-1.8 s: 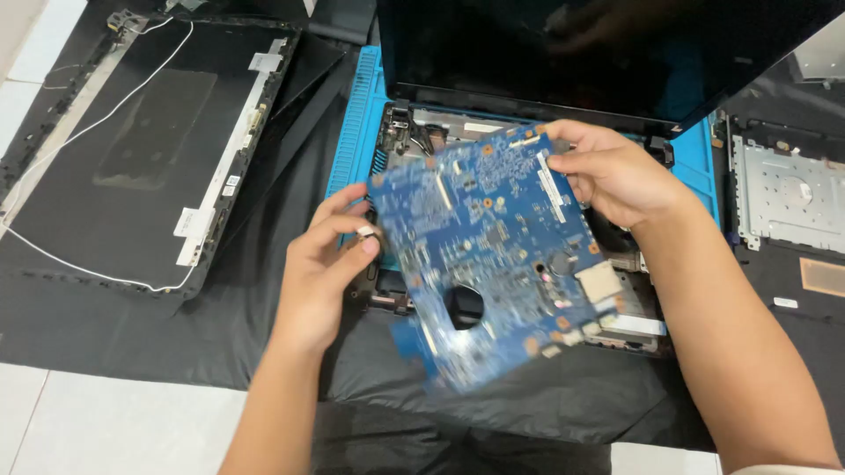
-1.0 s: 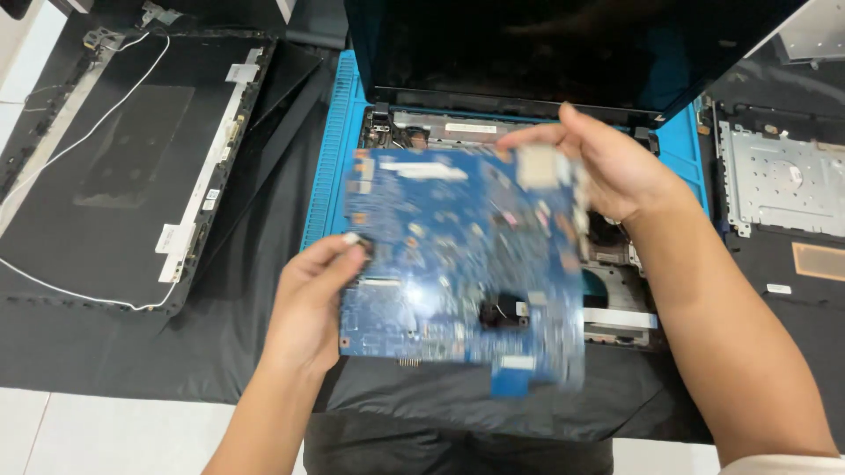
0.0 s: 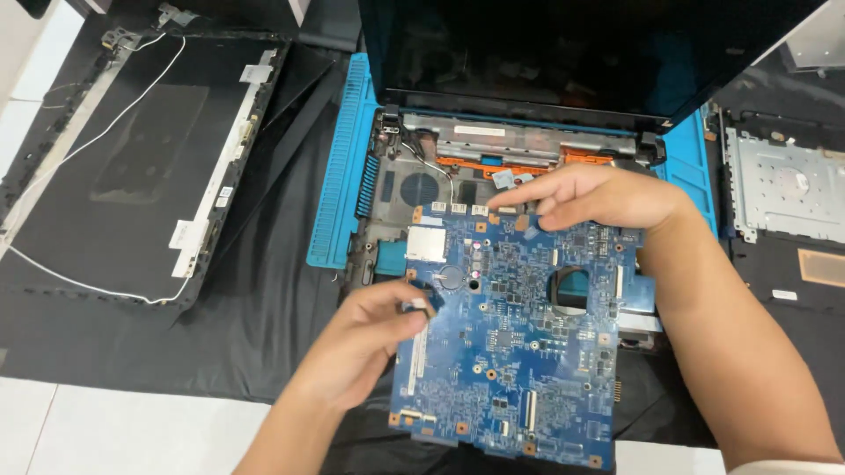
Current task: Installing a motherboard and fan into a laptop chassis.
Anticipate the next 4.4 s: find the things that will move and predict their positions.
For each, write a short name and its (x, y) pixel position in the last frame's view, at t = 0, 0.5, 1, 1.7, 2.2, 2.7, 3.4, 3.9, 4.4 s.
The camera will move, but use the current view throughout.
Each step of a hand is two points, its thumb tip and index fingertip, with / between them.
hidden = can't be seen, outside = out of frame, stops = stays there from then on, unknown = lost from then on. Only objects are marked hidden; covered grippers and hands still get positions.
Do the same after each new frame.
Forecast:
blue laptop motherboard: (512, 330) (437, 245) (452, 229) (456, 216) (456, 212) (428, 221) (417, 227) (429, 220) (582, 183)
small power jack cable with white plug: (422, 306) (351, 261) (409, 303) (387, 365) (387, 364) (327, 279) (319, 226) (334, 248) (585, 220)
left hand: (417, 320)/(423, 304) (355, 268)/(359, 264) (411, 310)/(413, 303) (392, 366)/(395, 362) (391, 366)/(396, 363) (334, 284)/(339, 275) (325, 234)/(330, 232) (340, 256)/(338, 251) (582, 239)/(581, 224)
right hand: (539, 229)/(501, 203) (545, 140)/(501, 144) (528, 175)/(514, 143) (533, 163)/(519, 145) (518, 177)/(514, 141) (539, 232)/(517, 122) (546, 239)/(510, 197) (518, 187)/(498, 172) (613, 153)/(564, 128)

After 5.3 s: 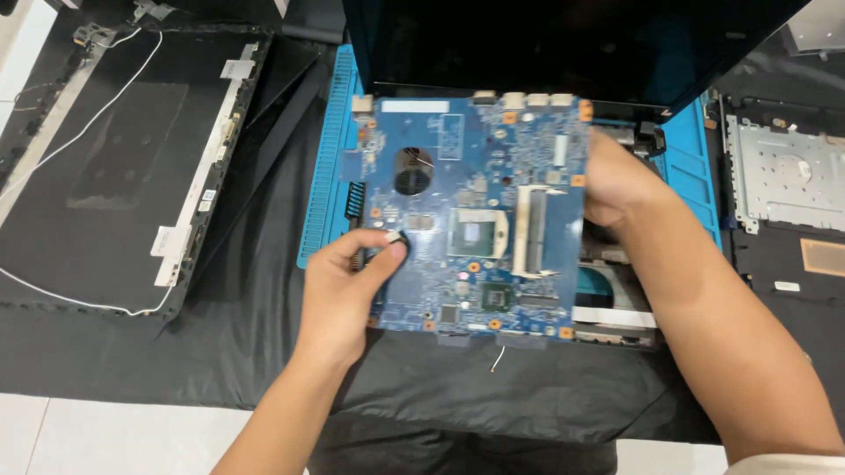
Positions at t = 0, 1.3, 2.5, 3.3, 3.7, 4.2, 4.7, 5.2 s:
blue laptop motherboard: (473, 215) (453, 223) (502, 292) (455, 245) (448, 207) (476, 181) (525, 160) (399, 224)
small power jack cable with white plug: (397, 239) (380, 252) (441, 352) (397, 299) (368, 223) (367, 231) (352, 241) hidden
left hand: (403, 250)/(400, 245) (385, 260)/(385, 252) (451, 361)/(450, 354) (406, 309)/(403, 304) (376, 229)/(376, 224) (372, 241)/(371, 231) (363, 246)/(357, 239) (364, 265)/(372, 253)
right hand: (534, 153)/(519, 142) (509, 165)/(513, 129) (505, 172)/(497, 149) (502, 187)/(475, 160) (514, 167)/(502, 145) (556, 133)/(542, 111) (621, 145)/(615, 105) (424, 327)/(388, 282)

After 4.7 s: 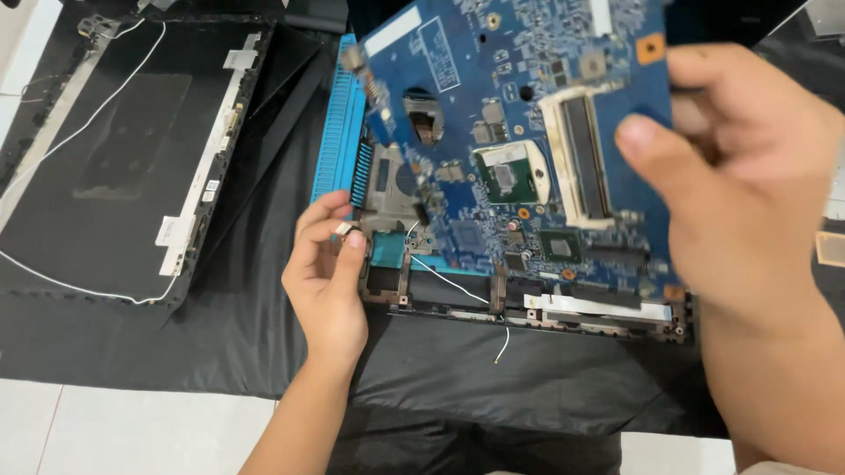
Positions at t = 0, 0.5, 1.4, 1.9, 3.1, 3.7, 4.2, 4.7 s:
blue laptop motherboard: (522, 145) (397, 214) (404, 236) (408, 203) (424, 213) (424, 215) (425, 212) (418, 218)
small power jack cable with white plug: (349, 231) hidden hidden hidden (276, 216) (415, 323) (505, 348) (481, 319)
left hand: (360, 236)/(353, 229) (363, 256)/(371, 244) (315, 237)/(357, 214) (214, 237)/(269, 198) (285, 220)/(287, 204) (426, 325)/(424, 310) (500, 348)/(509, 325) (482, 311)/(472, 297)
right hand: (621, 128)/(616, 86) (420, 317)/(382, 271) (462, 188)/(450, 172) (485, 154)/(470, 129) (517, 128)/(487, 126) (498, 129)/(491, 122) (487, 142)/(491, 126) (470, 188)/(475, 172)

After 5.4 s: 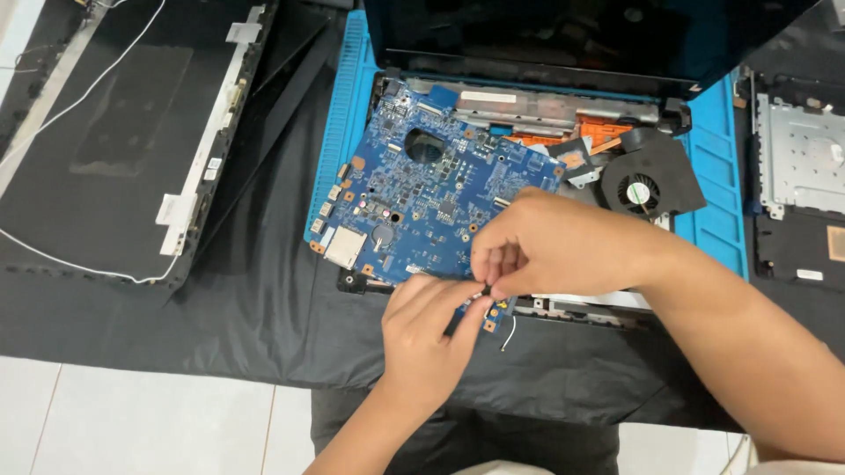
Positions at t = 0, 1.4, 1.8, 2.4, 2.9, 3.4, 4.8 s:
blue laptop motherboard: (433, 205) (441, 210) (440, 214) (442, 207) (435, 186) (503, 182) (532, 240)
small power jack cable with white plug: (488, 296) (513, 183) (428, 95) (367, 98) (338, 86) (309, 47) (450, 362)
left hand: (487, 300)/(477, 287) (380, 126)/(383, 95) (394, 97)/(403, 88) (366, 114)/(367, 121) (382, 102)/(345, 111) (310, 53)/(337, 82) (451, 370)/(438, 353)
right hand: (495, 299)/(485, 286) (526, 180)/(520, 166) (442, 98)/(446, 87) (455, 176)/(493, 130) (467, 133)/(479, 106) (599, 195)/(627, 159) (565, 278)/(556, 279)

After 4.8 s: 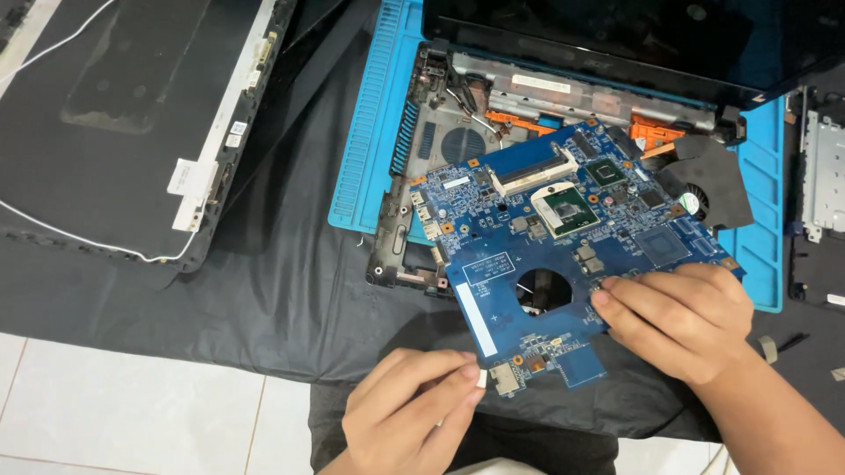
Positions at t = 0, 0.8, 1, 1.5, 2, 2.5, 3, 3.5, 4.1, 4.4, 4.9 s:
small power jack cable with white plug: (481, 379) (486, 410) (514, 397) (526, 373) (526, 367) (528, 363) (525, 362) (515, 359) (513, 385) (513, 377) (509, 373)
left hand: (479, 386)/(470, 370) (484, 410)/(477, 401) (508, 413)/(522, 406) (523, 393)/(529, 383) (522, 394)/(533, 384) (523, 392)/(532, 376) (520, 382)/(526, 366) (511, 372)/(520, 361) (498, 350)/(490, 334) (485, 338)/(487, 334) (485, 342)/(485, 338)
right hand: (604, 292)/(597, 295) (592, 291)/(587, 292) (593, 289)/(589, 290) (596, 290)/(590, 288) (590, 289)/(587, 286) (587, 286)/(586, 286) (586, 289)/(583, 287) (584, 290)/(583, 288) (577, 383)/(559, 359) (543, 387)/(537, 366) (544, 382)/(537, 361)

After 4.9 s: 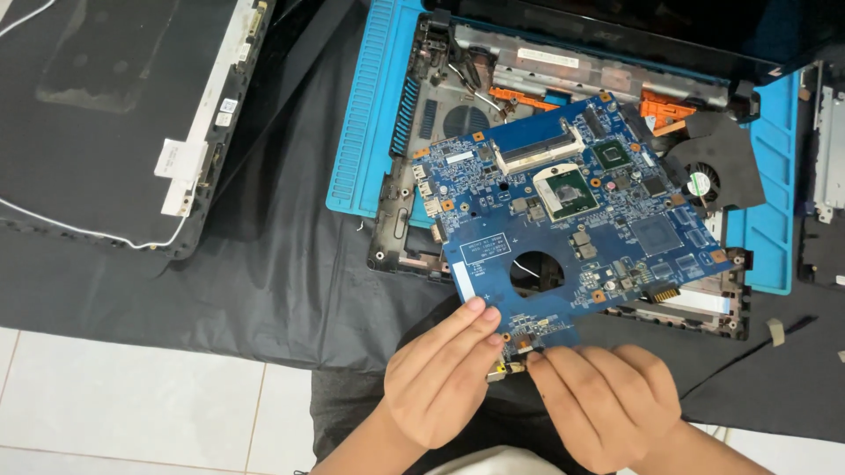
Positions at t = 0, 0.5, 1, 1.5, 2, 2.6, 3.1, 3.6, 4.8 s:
blue laptop motherboard: (564, 227) (562, 223) (570, 241) (614, 210) (506, 113) (564, 183) (488, 185) (492, 249) (498, 176)
small power jack cable with white plug: (512, 363) (507, 366) (471, 380) (365, 376) (338, 297) (392, 273) (294, 105) (489, 44) (438, 7)
left hand: (487, 332)/(488, 328) (483, 340)/(486, 332) (457, 353)/(475, 334) (468, 286)/(475, 259) (437, 261)/(427, 222) (473, 301)/(478, 262) (349, 217)/(370, 197) (423, 134)/(442, 142) (394, 207)/(363, 138)
right hand: (548, 371)/(541, 350) (528, 381)/(533, 353) (717, 266)/(681, 250) (733, 208)/outside (695, 189)/(709, 68) (667, 136)/(656, 95) (702, 120)/(639, 123) (635, 194)/(604, 180) (612, 177)/(622, 104)

